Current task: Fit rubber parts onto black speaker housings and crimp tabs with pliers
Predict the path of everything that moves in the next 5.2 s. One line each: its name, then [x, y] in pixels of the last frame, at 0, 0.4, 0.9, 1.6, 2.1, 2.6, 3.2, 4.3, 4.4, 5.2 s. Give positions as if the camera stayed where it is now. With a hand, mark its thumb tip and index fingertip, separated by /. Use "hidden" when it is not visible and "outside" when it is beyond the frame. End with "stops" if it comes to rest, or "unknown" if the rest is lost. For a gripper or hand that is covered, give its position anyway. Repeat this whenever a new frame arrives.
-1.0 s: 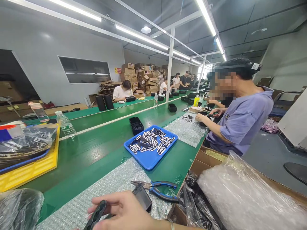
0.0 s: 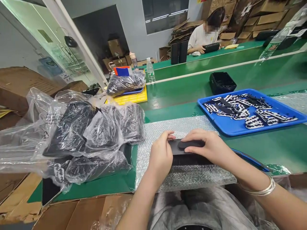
black speaker housing: [188, 153] [190, 154] [194, 152] [189, 157] [191, 165] [190, 167] [189, 166] [196, 160] [196, 160] [198, 167]
blue-handled pliers: [247, 159] [247, 159] [247, 159] [247, 159] [247, 159] [247, 159] [247, 159] [247, 159] [247, 159] [227, 147]
black rubber button strip: [190, 145] [190, 145] [189, 142] [191, 155] [196, 167] [196, 166] [195, 167] hidden hidden hidden
left hand: [165, 143]/[175, 134] [175, 142]/[181, 141] [178, 142]/[181, 144] [182, 156]/[187, 154] [186, 169]/[192, 167] [185, 168]/[191, 166] [189, 170]/[192, 166] [186, 164]/[189, 160] [185, 167]/[191, 158] unknown
right hand: [184, 148]/[180, 144] [185, 149]/[181, 145] [195, 138]/[198, 144] [202, 150]/[202, 155] [206, 166]/[205, 167] [207, 165]/[206, 168] [203, 167]/[201, 166] unknown

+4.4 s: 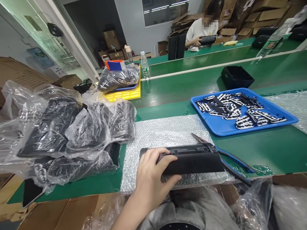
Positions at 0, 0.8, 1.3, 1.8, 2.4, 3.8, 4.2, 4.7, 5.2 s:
black speaker housing: [185, 160] [183, 164] [182, 167] [181, 160] [178, 165] [184, 161] stops
blue-handled pliers: [217, 150] [213, 149] [187, 151] [181, 141] [197, 154] [199, 159] [197, 161] [212, 177] [215, 182]

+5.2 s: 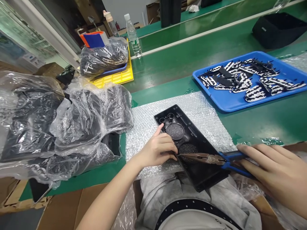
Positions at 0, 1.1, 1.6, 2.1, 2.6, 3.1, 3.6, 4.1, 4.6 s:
black speaker housing: [192, 148] hidden hidden [164, 118] [170, 111] [171, 88] [172, 50] stops
blue-handled pliers: [223, 160] [218, 128] [215, 124] stops
clear plastic bag: [79, 121] [79, 121] [79, 121] [79, 121] [79, 121] [79, 121] [72, 123] [80, 141] [88, 159]
right hand: [260, 164]/[239, 166] [220, 134]/[225, 132] unknown

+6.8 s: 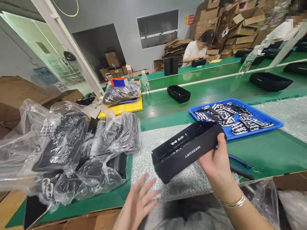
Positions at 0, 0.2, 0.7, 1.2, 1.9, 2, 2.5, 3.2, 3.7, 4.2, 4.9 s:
black speaker housing: [188, 151] [189, 159] [182, 168] [181, 155] [183, 152] [183, 152] [183, 152] [183, 152] [183, 152] [170, 161] [177, 157]
black rubber button strip: hidden hidden hidden [210, 130] [168, 165] [169, 165] [169, 167] [164, 158] [177, 164] [170, 156] [175, 151]
left hand: [130, 183]/[148, 178] [132, 164]/[153, 156] [154, 170]/[151, 159] [175, 158]/[175, 157] [168, 157]/[167, 158] [168, 157]/[168, 157] [170, 160]/[169, 159] [160, 156]/[152, 151] [171, 162]/[168, 155] [164, 162]/[164, 146] [158, 156]/[163, 146]
right hand: [219, 133]/[206, 131] [241, 150]/[212, 137] [221, 129]/[221, 130] [211, 128]/[211, 129] [169, 161]/[171, 165] [169, 160]/[171, 166] [172, 164]/[174, 170] [238, 155]/[239, 157] [244, 171]/[245, 174] [178, 168]/[178, 159] [173, 155]/[170, 151]

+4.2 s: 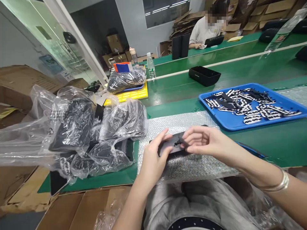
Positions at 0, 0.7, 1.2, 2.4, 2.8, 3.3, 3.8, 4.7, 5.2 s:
black speaker housing: [177, 146] [183, 143] [187, 142] [186, 148] [185, 148] [185, 148] [184, 149] [189, 144] [177, 145]
blue-handled pliers: [249, 150] [249, 150] [249, 150] [249, 150] [249, 150] [249, 150] [249, 150] [249, 150] [240, 139]
black rubber button strip: [177, 141] [181, 137] [180, 136] [188, 152] [187, 152] [187, 151] [186, 152] [191, 147] hidden
left hand: [170, 146]/[170, 132] [163, 141]/[169, 132] [171, 136]/[176, 137] [182, 154]/[183, 152] [180, 154]/[183, 152] [179, 155]/[182, 151] [180, 156]/[182, 151] [181, 155]/[186, 145] [167, 158]/[159, 134]
right hand: [185, 152]/[185, 144] [179, 140]/[176, 137] [185, 124]/[188, 130] [195, 146]/[199, 150] [194, 147]/[193, 150] [194, 146]/[193, 150] [192, 151]/[191, 151] [211, 141]/[208, 137] [239, 148]/[240, 147]

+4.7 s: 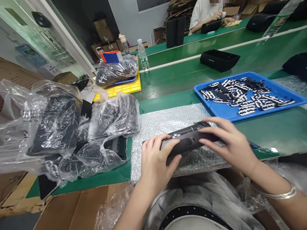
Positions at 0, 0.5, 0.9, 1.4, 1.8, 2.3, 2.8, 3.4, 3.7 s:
black speaker housing: [182, 141] [171, 142] [189, 165] [190, 166] [190, 166] [191, 166] [193, 167] stops
blue-handled pliers: [253, 146] [234, 133] [206, 142] [189, 140] [187, 135] [191, 139] [197, 144] [207, 152] [211, 155]
left hand: [174, 153]/[179, 142] [160, 156]/[152, 131] [170, 166]/[157, 141] [167, 157]/[165, 151] [168, 157]/[166, 152] [168, 152]/[166, 150] [168, 151]/[166, 153] [170, 155]/[168, 152] [170, 154]/[169, 152]
right hand: [205, 137]/[203, 133] [234, 142]/[235, 141] [235, 142]/[218, 142] [208, 129]/[199, 135] [198, 128]/[198, 134] [206, 131]/[199, 134] [215, 137]/[212, 143] [229, 156]/[223, 155] [231, 160]/[225, 158]

